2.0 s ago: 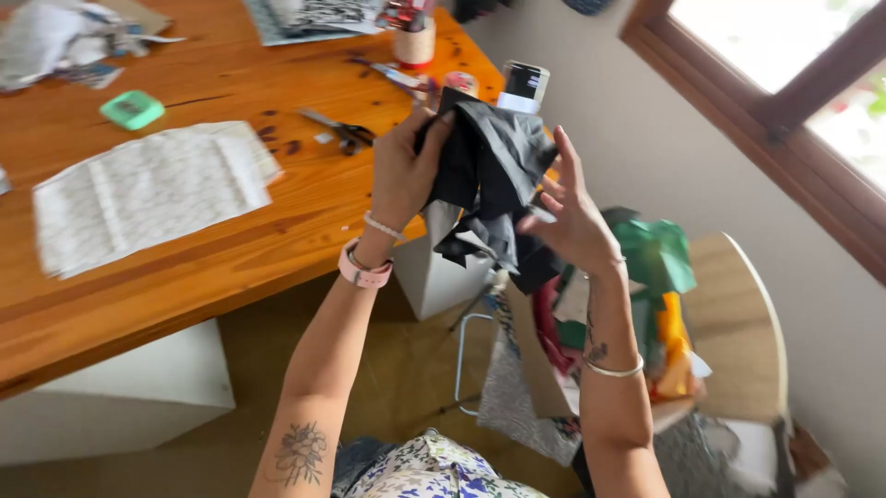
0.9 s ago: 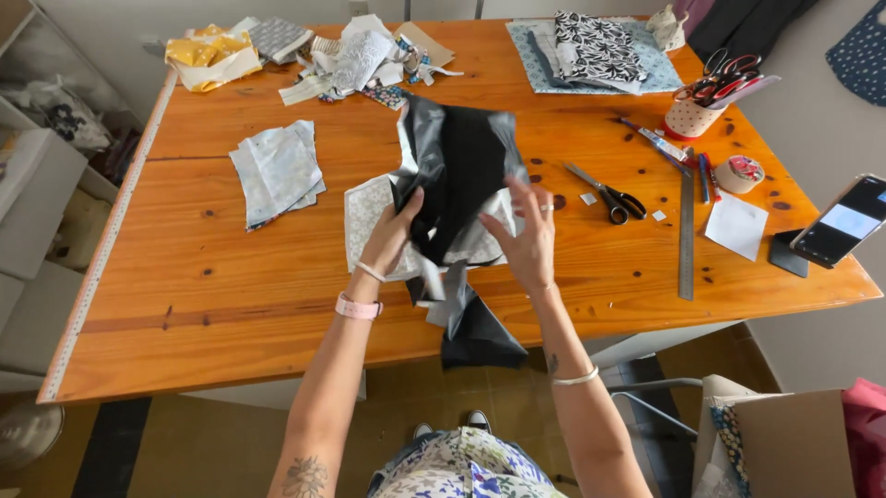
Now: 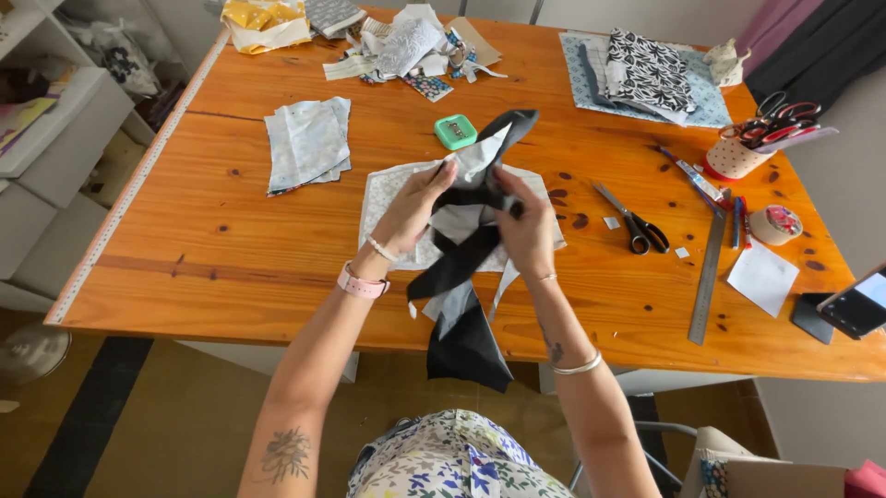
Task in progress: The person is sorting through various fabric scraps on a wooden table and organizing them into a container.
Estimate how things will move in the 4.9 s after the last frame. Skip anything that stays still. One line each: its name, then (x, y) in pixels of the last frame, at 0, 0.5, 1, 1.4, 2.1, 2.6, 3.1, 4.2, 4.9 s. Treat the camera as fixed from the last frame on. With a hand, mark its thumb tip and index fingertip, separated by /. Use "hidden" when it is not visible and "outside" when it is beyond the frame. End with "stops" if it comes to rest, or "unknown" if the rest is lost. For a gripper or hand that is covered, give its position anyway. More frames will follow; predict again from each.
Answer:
silver and black fabric scrap: (468, 228) (461, 176) (416, 184) (318, 230) (303, 233) (328, 237) (351, 227) (381, 197) (362, 215)
white floral fabric stack: (450, 221) (450, 221) (450, 221) (450, 221) (488, 201) (526, 188) stops
pale blue patterned fabric piece: (307, 141) (307, 141) (307, 141) (307, 141) (307, 141) (307, 141) (307, 141) (333, 56) (336, 140)
left hand: (447, 165)/(462, 173) (344, 107)/(322, 137) (320, 96)/(311, 105) (262, 95)/(253, 68) (330, 233)/(285, 215) (331, 225)/(295, 207) (330, 177)/(312, 157) (319, 46)/(324, 61) (367, 105)/(368, 127)
right hand: (489, 206)/(495, 163) (586, 172)/(591, 160) (561, 175)/(559, 175) (401, 256)/(405, 241) (453, 236)/(446, 211) (416, 286)/(403, 260) (418, 258)/(412, 237) (446, 253)/(436, 227) (390, 204)/(400, 127)

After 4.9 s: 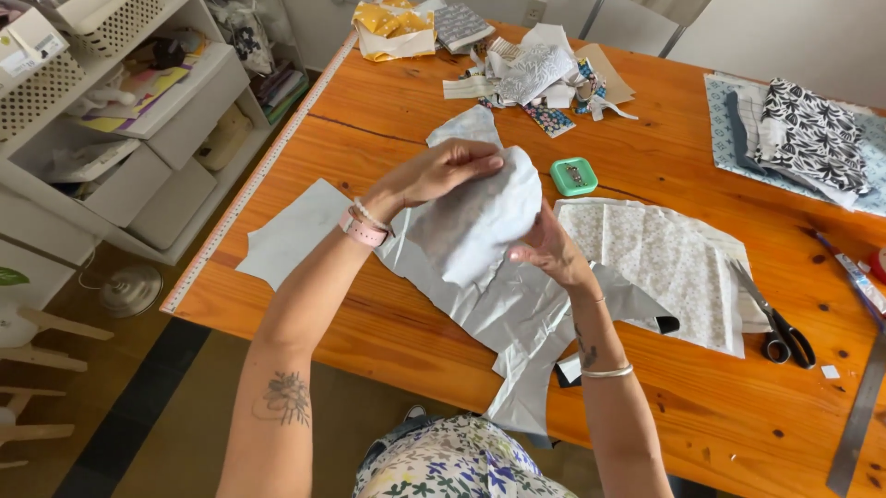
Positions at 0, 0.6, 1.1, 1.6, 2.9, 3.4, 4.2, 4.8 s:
silver and black fabric scrap: (485, 297) (485, 297) (491, 318) (484, 328) (512, 334) (512, 334) (475, 291) (397, 271)
pale blue patterned fabric piece: (478, 219) (461, 256) (458, 254) (460, 262) (491, 270) (491, 270) (468, 232) (432, 221)
pale blue patterned fabric piece: (464, 127) (464, 127) (464, 127) (464, 127) (475, 147) (378, 136) (411, 186) (428, 165)
left hand: (500, 161)/(495, 182) (433, 225)/(430, 221) (400, 199)/(386, 185) (328, 247)/(326, 223) (497, 178)/(495, 173) (334, 106)/(325, 83) (469, 265)/(441, 217) (412, 237)/(434, 186)
right hand: (493, 259)/(520, 176) (498, 285)/(509, 269) (502, 273)/(510, 270) (513, 269)/(518, 267) (525, 276)/(542, 270) (532, 275)/(541, 270) (543, 255)/(557, 226) (643, 278)/(668, 258)

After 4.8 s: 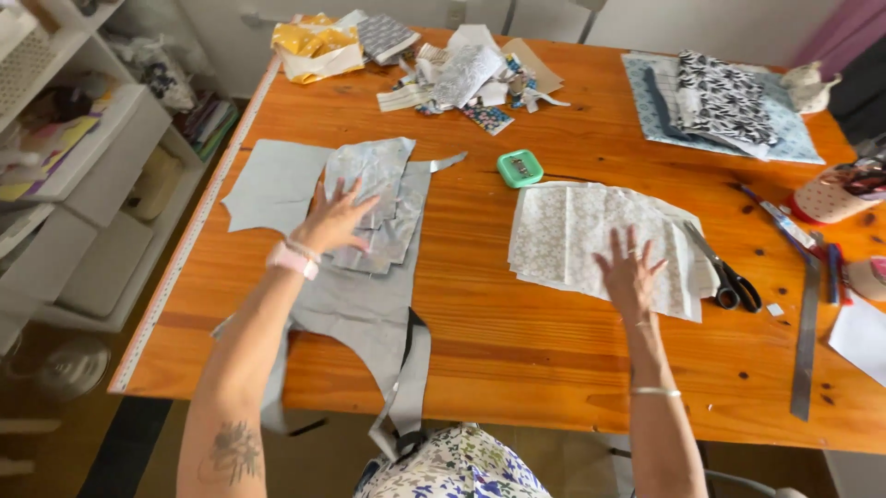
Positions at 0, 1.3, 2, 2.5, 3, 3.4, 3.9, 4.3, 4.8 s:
silver and black fabric scrap: (357, 290) hidden hidden hidden (346, 308) stops
white floral fabric stack: (606, 246) (612, 284) stops
pale blue patterned fabric piece: (381, 235) hidden hidden hidden hidden hidden (459, 310) stops
pale blue patterned fabric piece: (365, 180) hidden hidden hidden hidden hidden (380, 197) stops
long pink fabric scrap with strips: hidden outside outside outside outside outside outside (817, 409) (823, 346)
left hand: (366, 253)/(380, 199) outside outside outside outside (876, 372)/(860, 369) (862, 367)/(834, 380) outside/(873, 341) (776, 312)/(753, 308)
right hand: (595, 252)/(614, 229) outside outside outside outside outside outside outside outside

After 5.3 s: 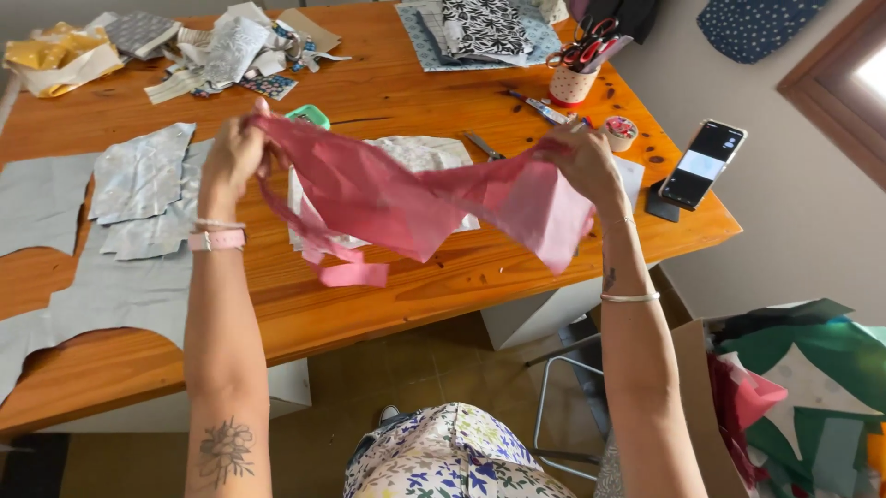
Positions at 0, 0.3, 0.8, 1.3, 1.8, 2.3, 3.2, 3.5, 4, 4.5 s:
long pink fabric scrap with strips: (415, 201) (405, 115) (405, 217) (387, 197) (311, 249) (281, 239) (280, 229) (286, 230) (299, 235) (296, 234)
left hand: (264, 101)/(287, 147) (204, 114)/(218, 138) (195, 207)/(208, 199) (136, 156)/(157, 146) (179, 178)/(187, 171) (243, 258)/(209, 221) (329, 340)/(316, 315) (289, 341)/(292, 339) (316, 250)/(300, 198) (214, 266)/(220, 257)
right hand: (530, 153)/(535, 141) (564, 115)/(562, 112) (572, 146)/(573, 134) (580, 98)/(572, 90) (336, 173)/(339, 164) (296, 181)/(311, 164) (317, 226)/(316, 212) (337, 286)/(309, 256) (344, 259)/(314, 225) (337, 260)/(313, 255)

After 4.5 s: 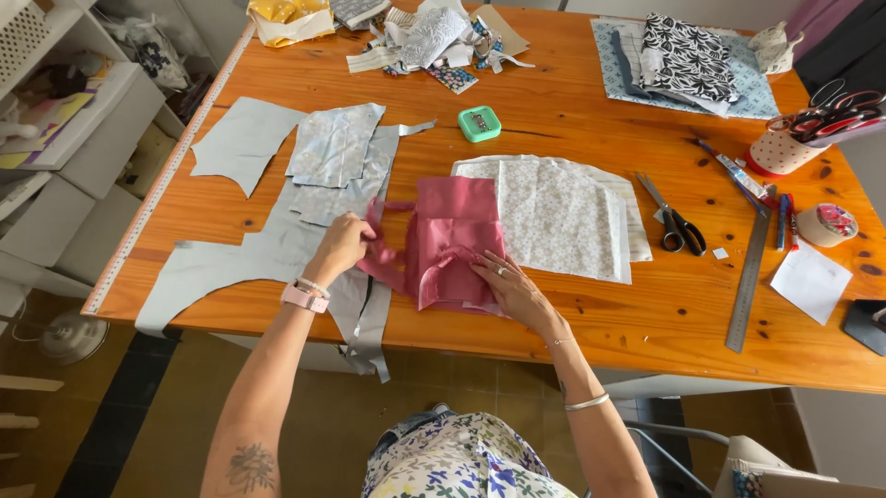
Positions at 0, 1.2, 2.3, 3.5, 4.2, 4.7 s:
long pink fabric scrap with strips: (457, 243) (462, 237) outside outside stops
left hand: (366, 245)/(372, 238) (438, 188)/(417, 159) outside outside outside outside
right hand: (488, 282)/(466, 269) (490, 238)/(497, 247) outside outside outside outside

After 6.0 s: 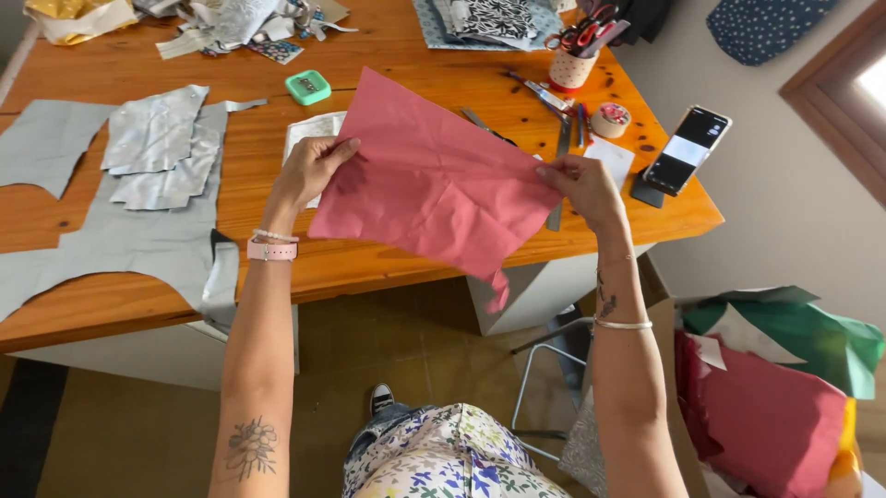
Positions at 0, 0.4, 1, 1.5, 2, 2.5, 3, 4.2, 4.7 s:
long pink fabric scrap with strips: (768, 415) (768, 415) (768, 415) (768, 415) (768, 415) hidden hidden (853, 448) hidden
rectangular pink fabric piece: (432, 183) (441, 167) (507, 208) (609, 284) (681, 334) (783, 398) (748, 402) (798, 450) (795, 438)
left hand: (361, 141)/(344, 172) (346, 127)/(344, 160) (408, 192)/(414, 190) (575, 287)/(553, 298) (698, 336)/(691, 331) (788, 366)/(808, 358) (683, 408)/(701, 397) (745, 399)/(735, 402) outside
right hand: (536, 169)/(539, 174) (514, 189)/(526, 176) (607, 180)/(614, 182) (659, 205)/(657, 206) (671, 278)/(676, 258) (781, 393)/(835, 387) (742, 395)/(783, 384) (823, 440)/outside (817, 410)/(814, 446)

